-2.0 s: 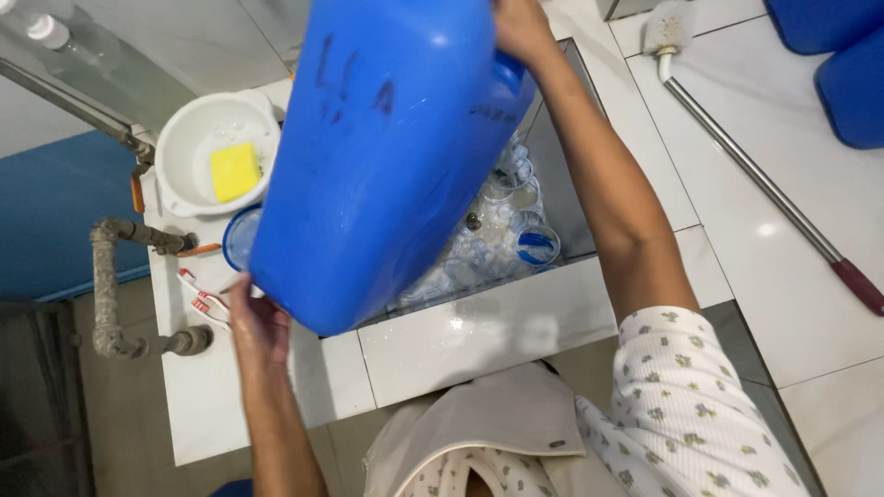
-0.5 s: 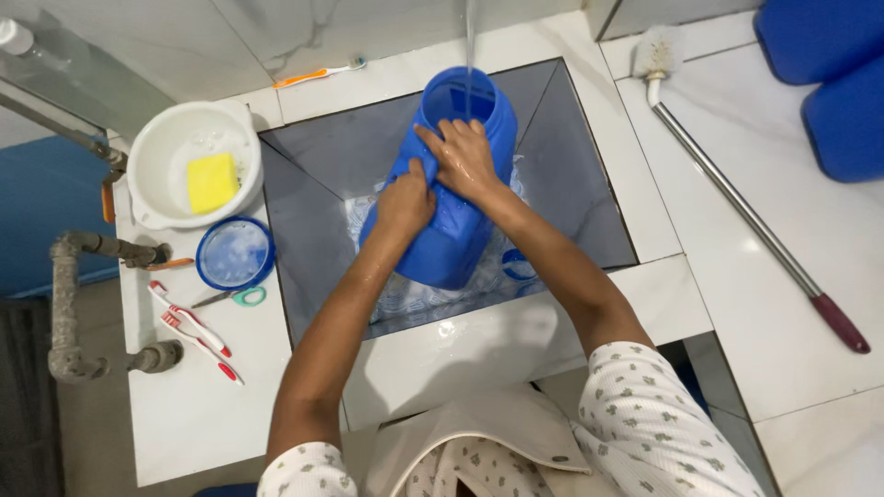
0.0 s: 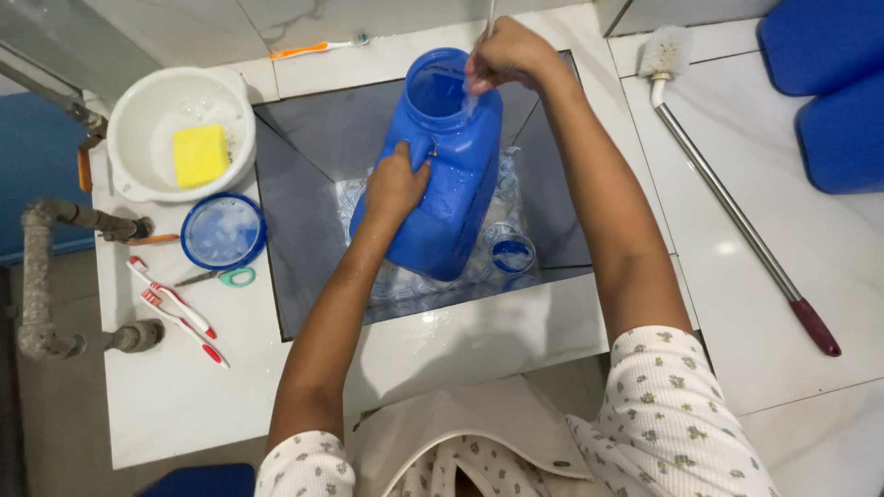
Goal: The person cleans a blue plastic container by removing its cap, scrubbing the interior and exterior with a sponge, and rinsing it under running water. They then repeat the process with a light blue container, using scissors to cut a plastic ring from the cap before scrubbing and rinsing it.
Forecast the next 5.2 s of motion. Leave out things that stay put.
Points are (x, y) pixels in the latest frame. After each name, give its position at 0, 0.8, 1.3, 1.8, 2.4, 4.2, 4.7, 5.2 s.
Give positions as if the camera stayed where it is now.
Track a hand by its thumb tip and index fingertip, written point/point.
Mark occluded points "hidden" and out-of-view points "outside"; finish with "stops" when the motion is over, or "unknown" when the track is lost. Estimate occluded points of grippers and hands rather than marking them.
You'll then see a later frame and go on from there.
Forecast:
blue plastic water container marked LLA: (435, 179) (462, 165) (440, 175) (420, 156) (315, 104) (316, 137) (357, 116) (500, 48)
left hand: (427, 164)/(405, 151) (478, 122)/(456, 108) (426, 143)/(420, 153) (305, 217)/(320, 222) (151, 247)/(177, 240) (146, 287)/(186, 266) (91, 180)/(105, 141) (76, 185)/(92, 190)
right hand: (481, 58)/(470, 69) (473, 49)/(466, 59) (452, 151)/(443, 89) (426, 81)/(429, 21) outside outside (491, 1)/(487, 24) (419, 120)/(416, 133)

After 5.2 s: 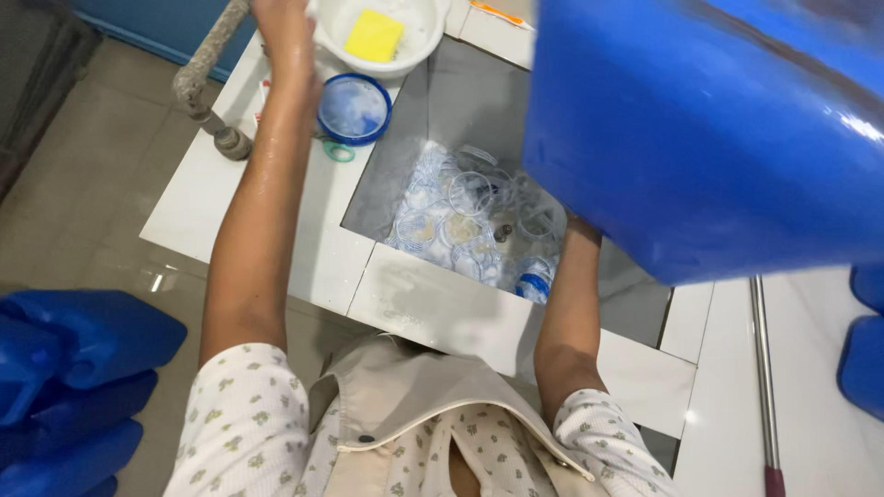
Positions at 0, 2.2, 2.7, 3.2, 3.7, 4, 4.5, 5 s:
blue plastic water container marked LLA: (704, 131) (719, 197) (719, 195) (715, 184) (691, 135) (687, 127) (660, 132) (572, 182)
translucent white inner lid: (354, 106) (354, 106) (354, 106) (354, 106) (354, 106) (354, 106) (354, 106) (362, 78)
right hand: (592, 141)/(577, 149) (569, 175)/(562, 178) (565, 175)/(560, 178) (564, 173)/(559, 175) (575, 173)/(571, 172) (585, 175)/(581, 174) (696, 169)/(697, 164) (630, 169)/(638, 164)

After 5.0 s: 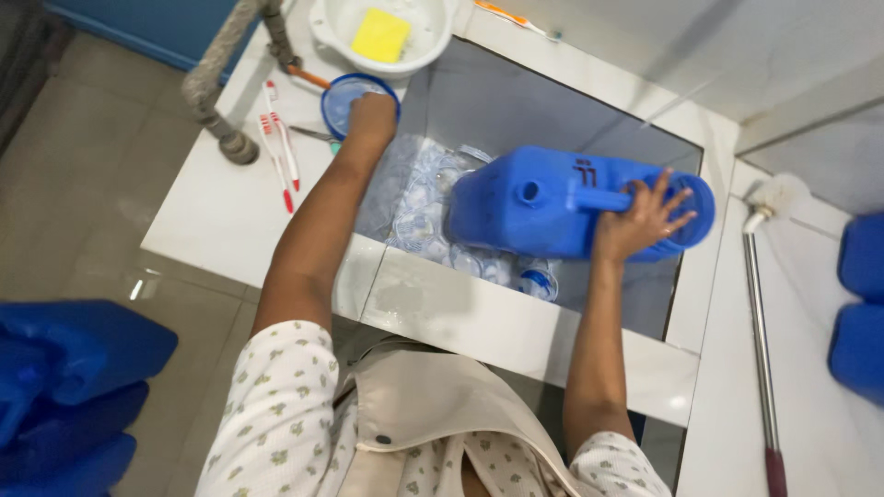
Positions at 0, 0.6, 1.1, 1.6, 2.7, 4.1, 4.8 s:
blue plastic water container marked LLA: (566, 204) (572, 260) (552, 279) stops
large round blue screw cap: (355, 106) (355, 106) (355, 106) (355, 106) (355, 106) (615, 170) (659, 125)
translucent white inner lid: (352, 104) (449, 94) (637, 165) (675, 138) (653, 161) (584, 163) (612, 181)
left hand: (383, 115)/(384, 114) (418, 115)/(394, 113) (594, 142)/(604, 138) (577, 164)/(602, 156) (624, 135)/(623, 122) (582, 139)/(571, 143) (595, 159)/(602, 152)
right hand: (622, 191)/(630, 185) (622, 296)/(646, 257) (641, 118)/(625, 121) (648, 109)/(637, 115) (663, 104)/(645, 109) (661, 108)/(646, 116) (616, 173)/(615, 139)

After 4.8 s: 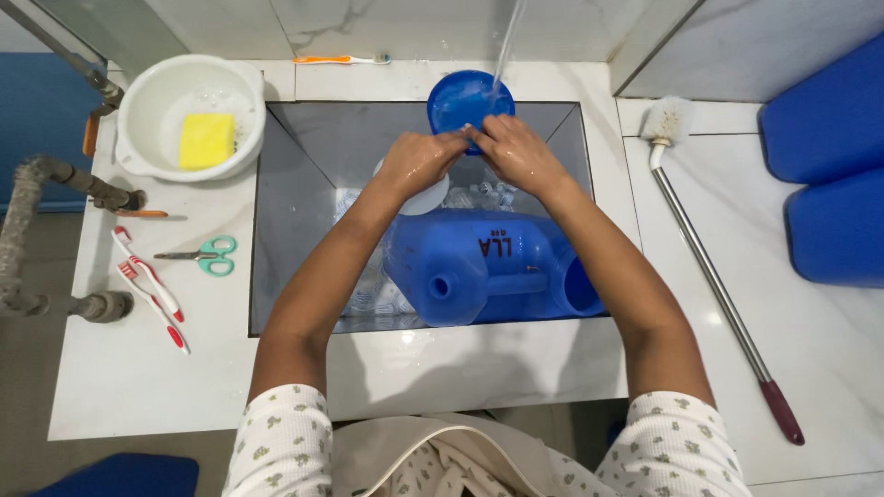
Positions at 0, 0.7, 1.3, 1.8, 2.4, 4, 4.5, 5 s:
blue plastic water container marked LLA: (483, 265) (483, 265) (483, 265) (483, 265) (498, 260) (485, 144) (594, 116) (714, 86)
large round blue screw cap: (470, 108) (508, 108) (486, 99) (629, 195) (662, 275) (666, 68) hidden hidden
translucent white inner lid: (418, 191) (381, 178) (425, 166) (519, 162) hidden hidden hidden hidden
long metal-handled scrub brush: (711, 276) (711, 276) (711, 276) (711, 276) (711, 276) (693, 254) (629, 292) (611, 294)
left hand: (457, 152)/(461, 142) (346, 141)/(365, 167) (413, 150)/(419, 150) (517, 148)/(523, 119) (576, 275)/(570, 227) (505, 110)/(505, 66) unknown
right hand: (484, 155)/(466, 126) (493, 156)/(473, 147) (475, 153)/(459, 135) (618, 204)/(635, 186) (673, 278)/(693, 267) (707, 286)/(712, 264) (674, 333)/(665, 305) (658, 347)/(648, 313)

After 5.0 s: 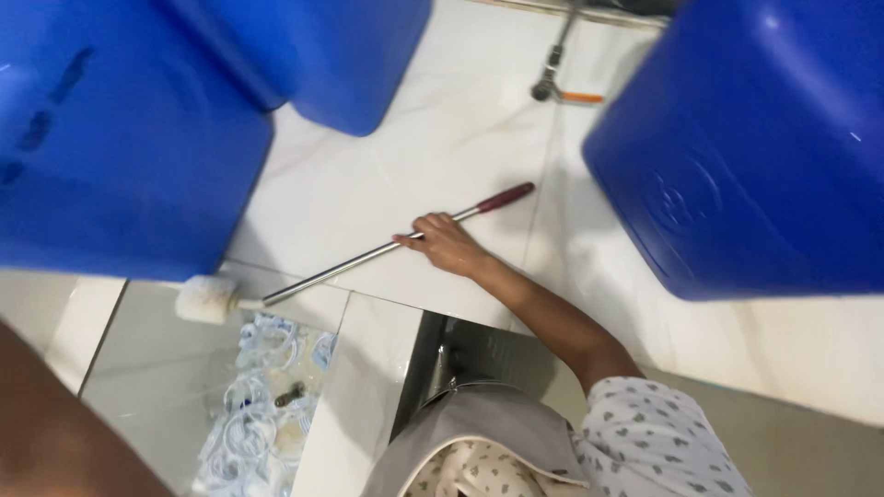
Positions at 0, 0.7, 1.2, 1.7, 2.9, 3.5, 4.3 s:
blue plastic water container marked LLA: (117, 145) hidden hidden hidden hidden hidden (173, 117)
long metal-handled scrub brush: (370, 257) (360, 185) (360, 185) (360, 185) (360, 185) (360, 185) (354, 215)
turquoise water container with blue lid: (707, 338) (707, 338) (707, 338) (622, 364) (607, 489) outside (158, 475)
left hand: (92, 170)/(69, 141) (522, 302)/(535, 290) (630, 424)/(634, 418) (629, 383)/(617, 356) (515, 480)/(503, 449) outside (225, 443)/(198, 435)
right hand: (429, 238)/(394, 236) (600, 381)/(593, 357) outside outside (675, 451)/(669, 444) (429, 309)/(415, 305) (304, 251)/(293, 238)

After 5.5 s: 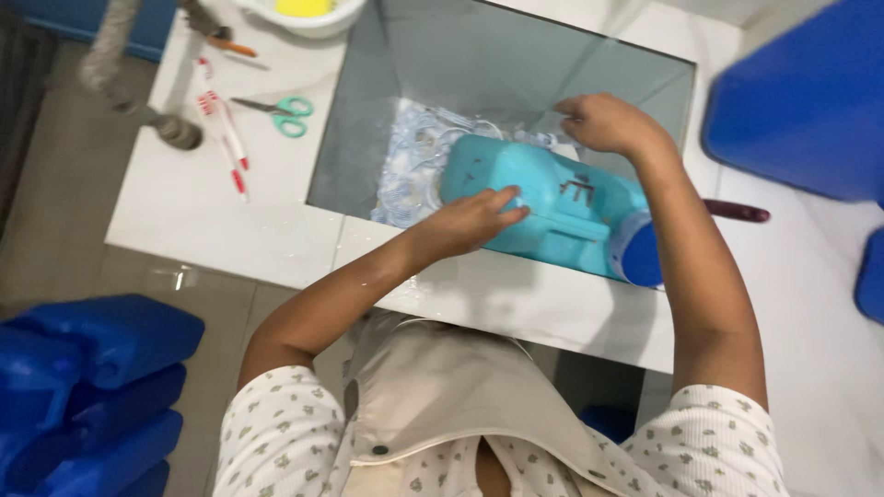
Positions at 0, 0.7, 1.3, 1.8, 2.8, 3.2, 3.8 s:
turquoise water container with blue lid: (550, 207) (588, 201) stops
scissors with mint green handles: (279, 112) (369, 130) outside outside (663, 104) (571, 123) (415, 189)
small light blue spout cap: (512, 203) (529, 203) (542, 203) (546, 40) outside (520, 62) (392, 137)
left hand: (503, 226)/(515, 206) (557, 224)/(572, 206) (526, 221)/(560, 199) (575, 45)/(558, 35) outside (529, 77)/(526, 65) (408, 154)/(409, 138)
right hand: (566, 128)/(556, 112) (396, 127)/(404, 125) (621, 9)/(621, 6) (617, 5)/outside (650, 121)/(648, 127) (574, 118)/(561, 156) (421, 185)/(420, 209)

